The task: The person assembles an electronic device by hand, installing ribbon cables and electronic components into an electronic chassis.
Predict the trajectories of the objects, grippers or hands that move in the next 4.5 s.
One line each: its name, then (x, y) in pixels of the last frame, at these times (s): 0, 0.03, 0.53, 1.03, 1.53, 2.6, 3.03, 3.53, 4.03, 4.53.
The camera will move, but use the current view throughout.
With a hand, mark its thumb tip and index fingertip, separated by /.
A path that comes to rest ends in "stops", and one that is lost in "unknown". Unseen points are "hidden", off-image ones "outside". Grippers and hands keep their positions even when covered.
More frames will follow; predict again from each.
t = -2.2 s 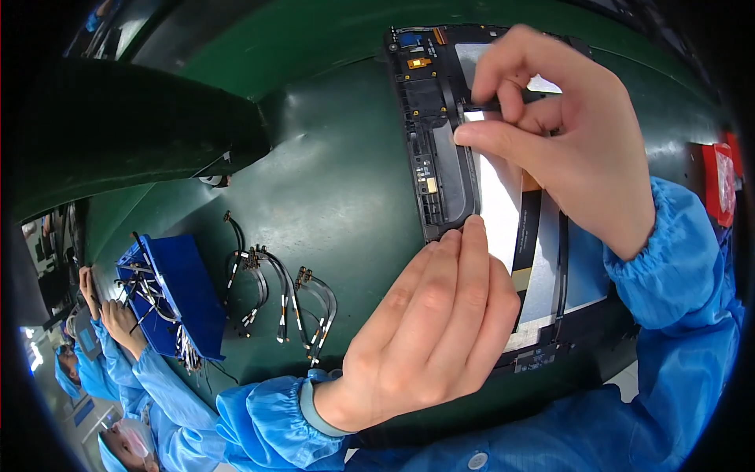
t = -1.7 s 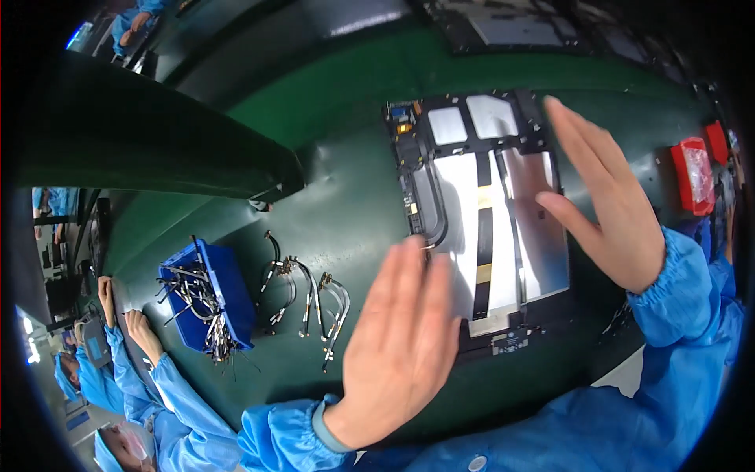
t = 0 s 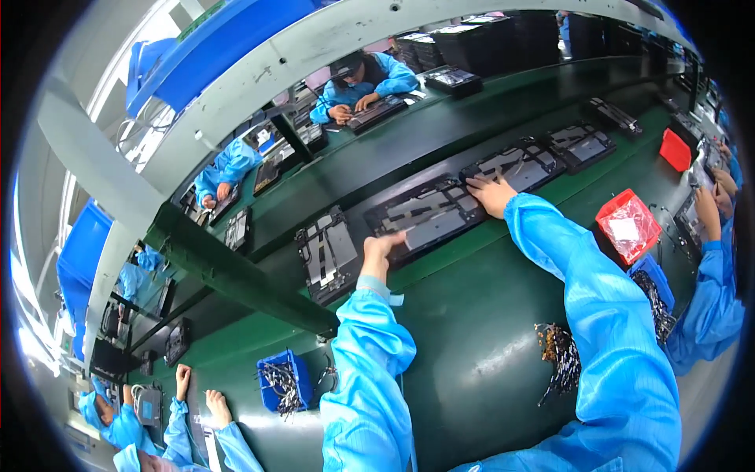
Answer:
black tablet chassis with silver panels: (427, 215) (426, 216) (451, 324) (450, 348) stops
thin black ribbon cable: hidden hidden hidden hidden (362, 377) (449, 383) (471, 410) (447, 393) (446, 384) (429, 366)
left hand: (396, 236)/(379, 233) (395, 230)/(387, 230) (475, 399)/(481, 388) (359, 370)/(354, 369) (345, 368)/(343, 367) (442, 421)/(449, 402) (471, 423)/(470, 410) (438, 415)/(441, 406) (439, 416)/(439, 403) (424, 403)/(416, 389)
right hand: (485, 199)/(469, 188) (483, 199)/(468, 189) (448, 285)/(428, 259) (463, 380)/(442, 373) (366, 365)/(363, 356) (464, 402)/(452, 390) (481, 410)/(473, 405) (632, 215)/(624, 204) (447, 373)/(428, 367) (434, 360)/(432, 358)

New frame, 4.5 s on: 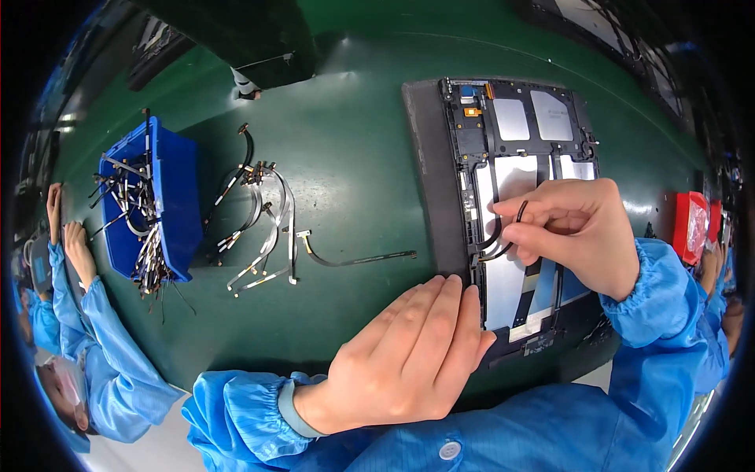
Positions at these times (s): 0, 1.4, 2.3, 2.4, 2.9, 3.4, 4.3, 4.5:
black tablet chassis with silver panels: (519, 206) (519, 206) (519, 206) (519, 206) (516, 210) (708, 123) hidden hidden
black tablet chassis with silver panels: (590, 26) (590, 26) (590, 26) (590, 26) (590, 26) (590, 26) outside outside
black tablet chassis with silver panels: (679, 100) (679, 100) (679, 100) (679, 100) (679, 100) (679, 100) (603, 45) (632, 44)
thin black ribbon cable: (501, 245) (498, 219) (496, 211) (500, 212) hidden hidden hidden hidden
left hand: (471, 326)/(465, 292) (504, 308)/(489, 284) (511, 308)/(488, 286) (506, 309)/(489, 285) (478, 355)/(455, 283) (514, 21)/outside outside outside
right hand: (510, 235)/(502, 224) (509, 204)/(505, 189) (503, 188)/(508, 120) (504, 178)/(509, 111) (582, 243)/(602, 165) unknown

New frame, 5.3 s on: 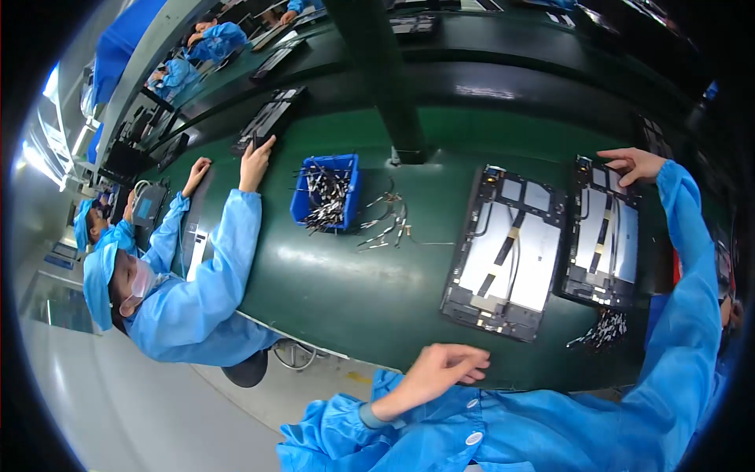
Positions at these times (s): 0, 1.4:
thin black ribbon cable: (429, 243) (538, 289)
left hand: (474, 351)/(479, 346) (501, 350)/(521, 319)
right hand: (625, 189)/(599, 153) (515, 332)/(519, 303)

